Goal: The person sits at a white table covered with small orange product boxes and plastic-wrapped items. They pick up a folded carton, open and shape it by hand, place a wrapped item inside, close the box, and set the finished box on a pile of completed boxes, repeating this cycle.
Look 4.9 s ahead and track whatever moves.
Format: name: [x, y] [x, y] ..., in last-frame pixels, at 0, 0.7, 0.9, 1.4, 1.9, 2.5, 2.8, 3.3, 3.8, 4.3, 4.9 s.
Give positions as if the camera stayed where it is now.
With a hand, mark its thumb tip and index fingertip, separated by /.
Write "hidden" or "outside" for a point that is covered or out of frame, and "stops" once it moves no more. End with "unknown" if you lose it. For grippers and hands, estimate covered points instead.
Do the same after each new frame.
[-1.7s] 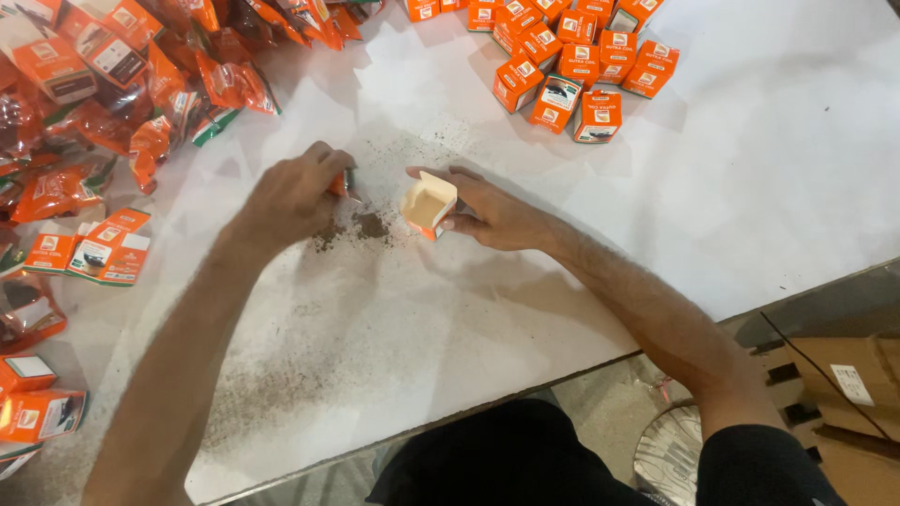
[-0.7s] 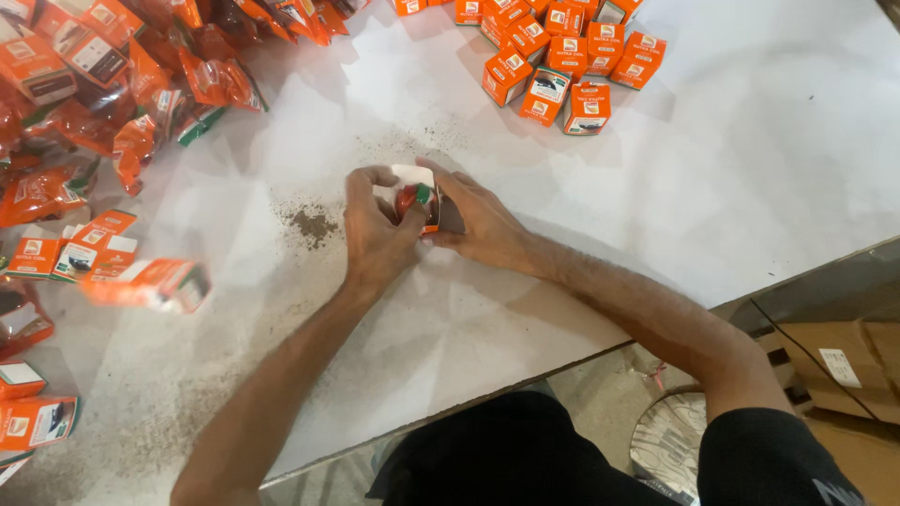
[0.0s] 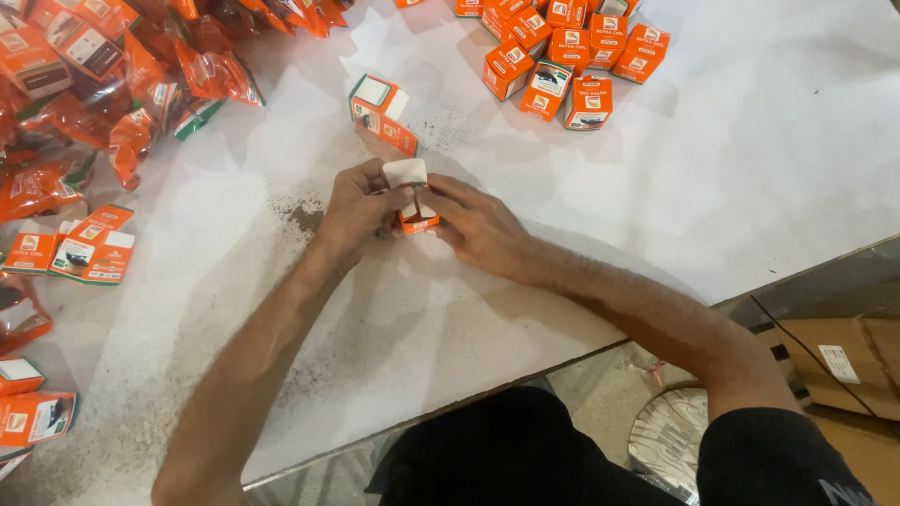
small orange carton: [413, 201] [425, 211] [428, 180] [506, 101] stops
small orange carton: [382, 114] [382, 114] [382, 114] [455, 131] [406, 178] [403, 186] [402, 196] [397, 195] [405, 208] stops
orange plastic-wrapped item: [219, 74] [219, 74] [219, 74] [219, 74] [283, 116] [403, 197] [403, 197] [397, 201] hidden hidden hidden
left hand: [405, 200]/[408, 191] [427, 246]/[417, 222] [396, 189]/[399, 174] [430, 189]/[435, 130] [310, 123]/[304, 97] [414, 224]/[400, 188] [403, 197]/[388, 177] [372, 193]/[396, 188] [411, 235]/[404, 201] [405, 214]/[402, 203] [406, 221]/[401, 209]
right hand: [434, 233]/[419, 193] [438, 234]/[428, 211] [449, 201]/[440, 175] [447, 159]/[439, 129] [416, 217]/[419, 164] [417, 232]/[414, 178] [416, 231]/[417, 174] [417, 230]/[407, 189] [414, 226]/[426, 183] [417, 224]/[421, 191] [420, 225]/[410, 179]

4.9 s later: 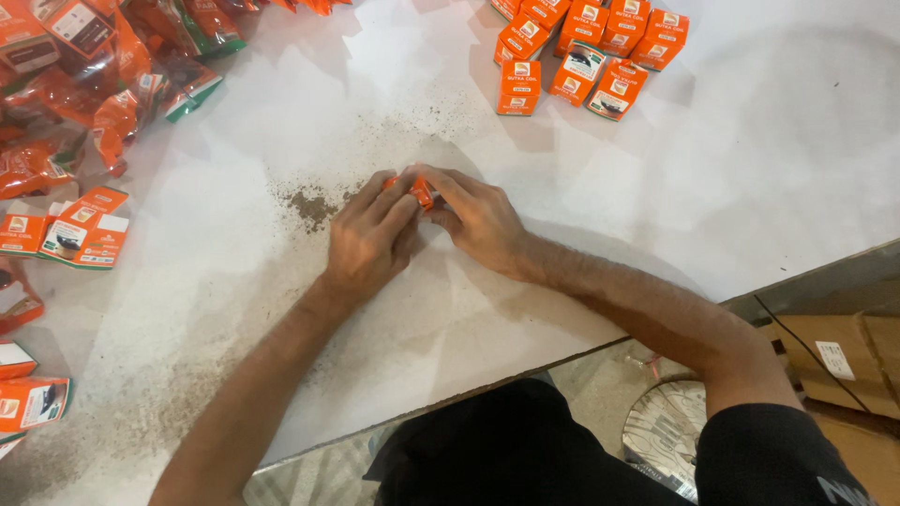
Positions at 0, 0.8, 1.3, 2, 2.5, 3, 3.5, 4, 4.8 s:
small orange carton: [418, 193] hidden hidden [525, 11] [596, 29] stops
small orange carton: hidden hidden hidden hidden outside outside [433, 98] [433, 204] [404, 190]
small orange carton: hidden hidden [253, 47] [253, 47] [253, 47] [253, 47] [320, 78] outside outside
left hand: [412, 210]/[408, 198] [378, 201]/[367, 176] [390, 203]/[375, 170] [395, 208]/[374, 168] [402, 218]/[385, 170] [388, 179]/[388, 145] [332, 84]/[302, 40] [247, 54]/outside [401, 229]/[396, 202]
right hand: [427, 215]/[418, 167] [505, 29]/outside outside [499, 9]/outside outside unknown

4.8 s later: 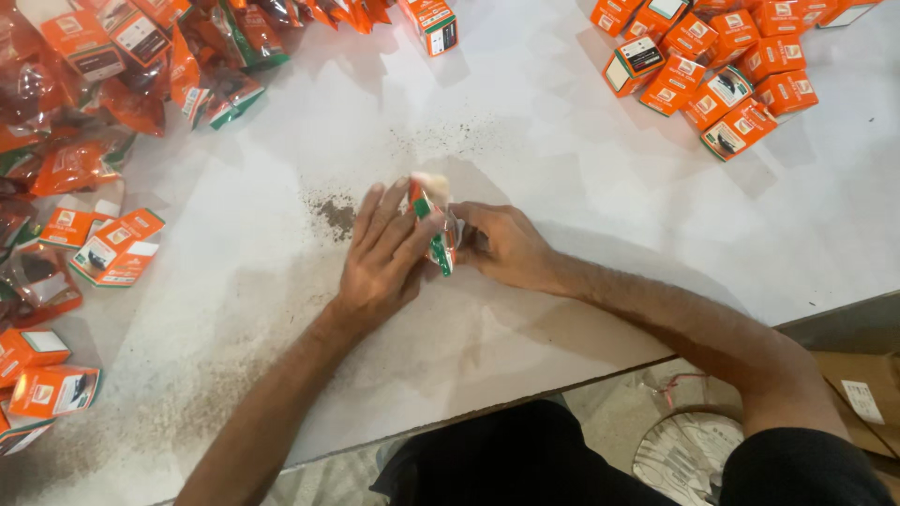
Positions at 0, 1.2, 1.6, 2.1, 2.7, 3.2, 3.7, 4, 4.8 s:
small orange carton: [439, 214] [427, 233] [435, 246] [456, 239] [625, 25] stops
small orange carton: [430, 24] [430, 24] [430, 24] [430, 24] [449, 10] [502, 118] [481, 173] [456, 191] [451, 200]
orange plastic-wrapped item: hidden hidden hidden hidden hidden hidden [379, 131] [464, 221] [451, 207]
left hand: [434, 252]/[432, 225] [407, 243]/[429, 220] [422, 231]/[419, 232] [437, 257]/[432, 242] [455, 79]/[446, 9] [382, 30]/outside [370, 147]/[375, 103] [451, 225]/[456, 199] [445, 196]/[447, 184]
right hand: [453, 253]/[444, 218] [453, 265]/[434, 224] [448, 268]/[434, 236] [448, 264]/[443, 234] [511, 174]/[524, 124] [491, 172]/[508, 117] [477, 218]/[480, 165] [465, 232]/[462, 184] [465, 238]/[471, 176]

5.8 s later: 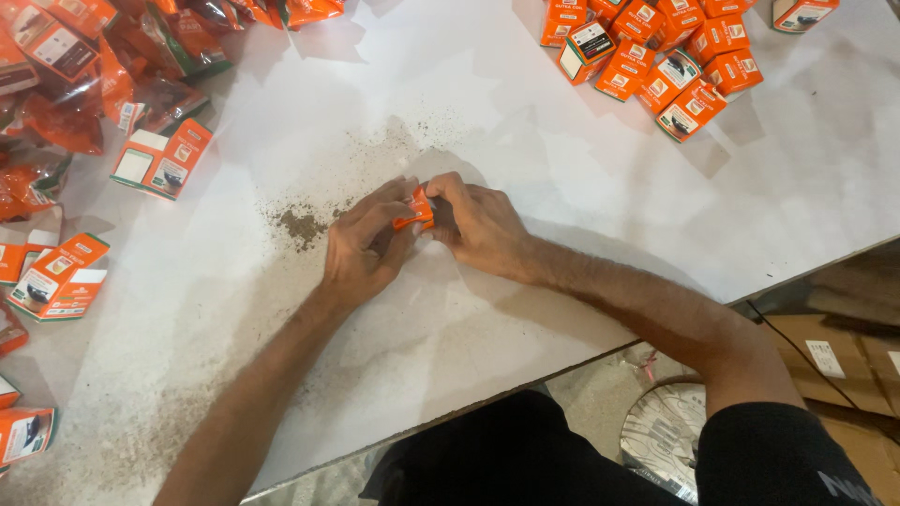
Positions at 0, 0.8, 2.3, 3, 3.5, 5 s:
small orange carton: [415, 209] [529, 28] stops
small orange carton: [162, 157] [234, 162] [403, 198] [399, 207] [413, 223] [506, 69]
orange plastic-wrapped item: [172, 107] [172, 107] [410, 212] [399, 219] hidden hidden
left hand: [415, 226]/[411, 209] [269, 189]/[242, 156] [410, 214]/[398, 193] [379, 207]/[398, 209] [415, 241]/[415, 210] [276, 185]/[260, 161]
right hand: [425, 232]/[432, 190] [414, 219]/[405, 175] [418, 247]/[414, 192] [433, 240]/[409, 205] [425, 243]/[430, 188] [410, 232]/[405, 175]

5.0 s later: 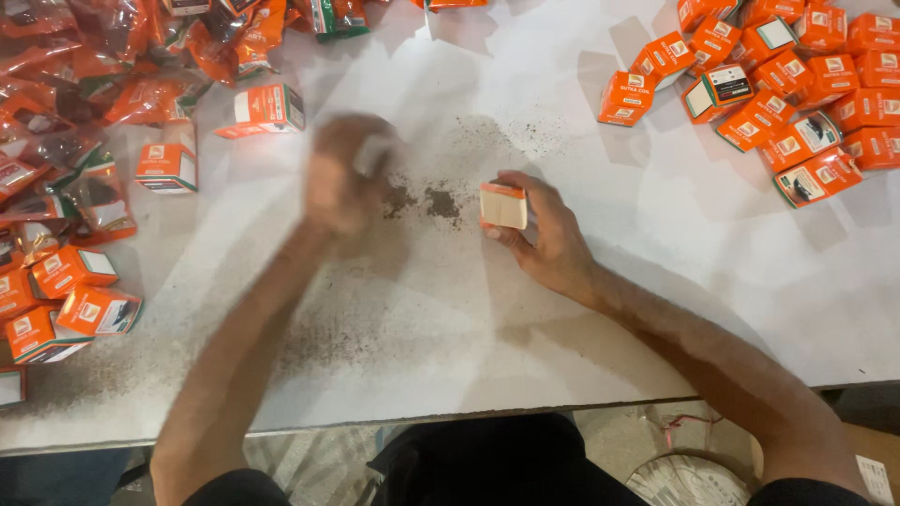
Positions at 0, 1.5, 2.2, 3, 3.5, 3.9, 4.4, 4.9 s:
small orange carton: [503, 207] [519, 213] [508, 223] [567, 172] [643, 104] stops
small orange carton: [263, 110] [263, 110] [263, 110] [380, 154] [514, 193] [501, 202] [498, 221] [481, 213]
orange plastic-wrapped item: [343, 12] [343, 12] [343, 12] [343, 12] [343, 12] [346, 74] [499, 216] [483, 218]
left hand: [379, 156]/[373, 131] [476, 213]/[467, 189] [473, 212]/[480, 197] [434, 217]/[431, 179] [398, 81]/[390, 28] [354, 92]/[349, 46] [487, 242]/[486, 229] [485, 216]/[469, 179]
right hand: [489, 232]/[500, 177] [485, 248]/[502, 189] [494, 249]/[494, 210] [528, 209]/[531, 179] [491, 219]/[512, 159] [498, 232]/[502, 179] [489, 253]/[500, 208] [485, 252]/[497, 191]

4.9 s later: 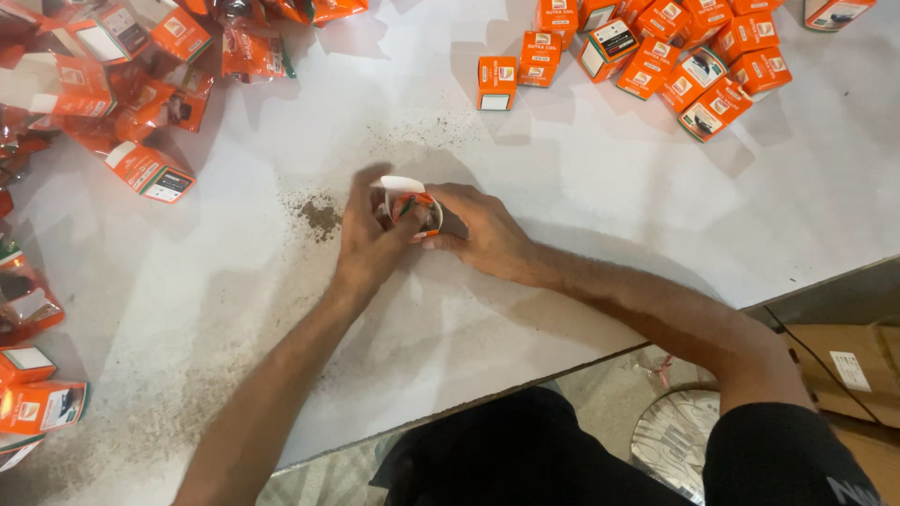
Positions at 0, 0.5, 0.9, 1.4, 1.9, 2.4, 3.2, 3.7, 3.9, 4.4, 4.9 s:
small orange carton: [411, 209] [411, 209] [420, 216] [425, 215] [518, 103] stops
small orange carton: hidden hidden hidden [347, 147] [393, 105] [429, 164] [414, 181] [412, 196] [410, 196] [421, 208] [429, 204]
orange plastic-wrapped item: [255, 52] [255, 52] [255, 52] [255, 52] [255, 52] [268, 69] [423, 206] [413, 207] [409, 206] hidden hidden
left hand: [417, 211]/[394, 179] [404, 220]/[419, 196] [418, 225]/[420, 192] [427, 247]/[420, 231] [377, 150]/[368, 103] [286, 86]/[279, 36] [421, 225]/[423, 196] [414, 199]/[390, 176] [414, 196]/[409, 190] [408, 205]/[415, 188] [433, 238]/[422, 220]
right hand: [427, 246]/[422, 184] [440, 240]/[416, 197] [436, 236]/[435, 200] [438, 238]/[428, 217] [458, 174]/[458, 110] [434, 193]/[431, 140] [430, 235]/[421, 181] [426, 236]/[433, 171] [427, 232]/[425, 187] [430, 233]/[427, 196] [434, 231]/[425, 209]

